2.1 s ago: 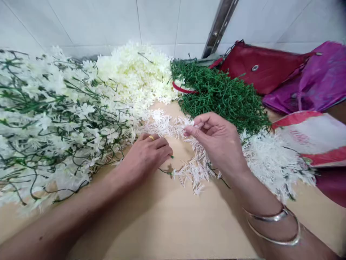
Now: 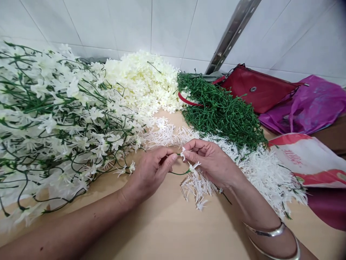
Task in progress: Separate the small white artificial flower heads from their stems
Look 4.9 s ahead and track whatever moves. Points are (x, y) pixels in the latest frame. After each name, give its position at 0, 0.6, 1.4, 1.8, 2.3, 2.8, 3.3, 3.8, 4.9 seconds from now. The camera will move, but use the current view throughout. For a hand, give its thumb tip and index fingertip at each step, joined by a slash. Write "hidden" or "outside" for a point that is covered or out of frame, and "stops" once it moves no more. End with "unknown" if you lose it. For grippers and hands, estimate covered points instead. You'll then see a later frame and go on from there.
small white flower head: hidden hidden hidden hidden hidden (178, 144) (187, 144) (179, 150) (180, 150)
small white flower head: hidden hidden hidden hidden hidden (176, 145) (178, 155) (175, 179) (175, 179)
right hand: (181, 153)/(183, 153) (175, 154)/(179, 154) (187, 145)/(182, 145) (185, 148)/(180, 147) (182, 151)/(179, 149) (182, 150)/(181, 146) (189, 139)/(190, 144) (181, 147)/(182, 151) (182, 148)/(179, 148)

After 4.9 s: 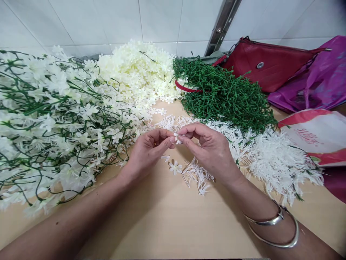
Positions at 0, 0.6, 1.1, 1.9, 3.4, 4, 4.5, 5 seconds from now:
left hand: (177, 138)/(175, 141) (176, 138)/(175, 141) (177, 135)/(174, 139) (176, 135)/(174, 138) (176, 139)/(174, 142) (178, 129)/(174, 139) (177, 132)/(177, 139) (176, 138)/(178, 138)

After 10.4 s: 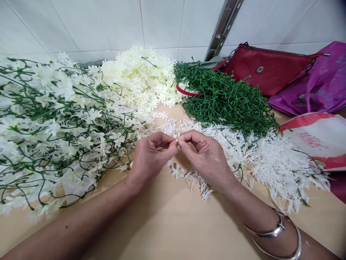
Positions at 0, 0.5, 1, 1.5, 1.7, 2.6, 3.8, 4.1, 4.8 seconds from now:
left hand: (178, 145)/(176, 146) (181, 145)/(178, 143) (180, 140)/(176, 139) (182, 139)/(178, 141) (179, 136)/(177, 141) (181, 140)/(180, 143) (182, 140)/(180, 144) (179, 140)/(178, 144) (177, 141)/(176, 144)
right hand: (179, 142)/(177, 146) (180, 141)/(179, 145) (182, 141)/(181, 144) (184, 136)/(186, 131) (182, 138)/(179, 140) (179, 140)/(173, 140) (178, 141)/(173, 140) stops

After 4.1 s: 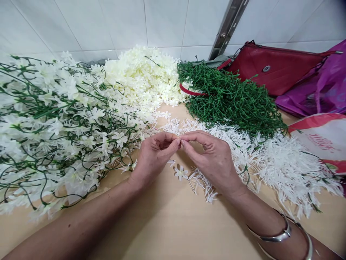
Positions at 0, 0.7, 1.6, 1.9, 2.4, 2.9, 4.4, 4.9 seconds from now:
left hand: (183, 141)/(182, 144) (182, 142)/(180, 144) (183, 140)/(181, 144) (182, 142)/(180, 145) (182, 146)/(181, 146) (179, 141)/(179, 145) (185, 138)/(179, 137) (183, 139)/(180, 140)
right hand: (183, 141)/(178, 142) (181, 143)/(178, 142) (180, 141)/(177, 141) (182, 142)/(179, 143) (183, 142)/(183, 142) (182, 141)/(181, 141) (184, 136)/(186, 131) (183, 140)/(182, 132)

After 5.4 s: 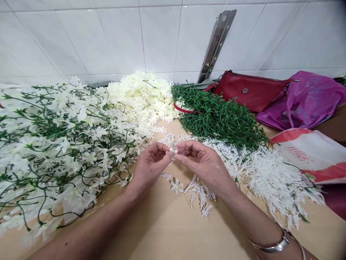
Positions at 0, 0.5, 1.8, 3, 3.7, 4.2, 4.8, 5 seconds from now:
left hand: (175, 154)/(169, 154) (177, 156)/(175, 155) (177, 154)/(175, 159) (172, 160)/(174, 162) stops
right hand: (175, 155)/(176, 148) (182, 152)/(179, 154) (176, 155)/(172, 155) (178, 158)/(176, 159) (177, 157)/(175, 158) stops

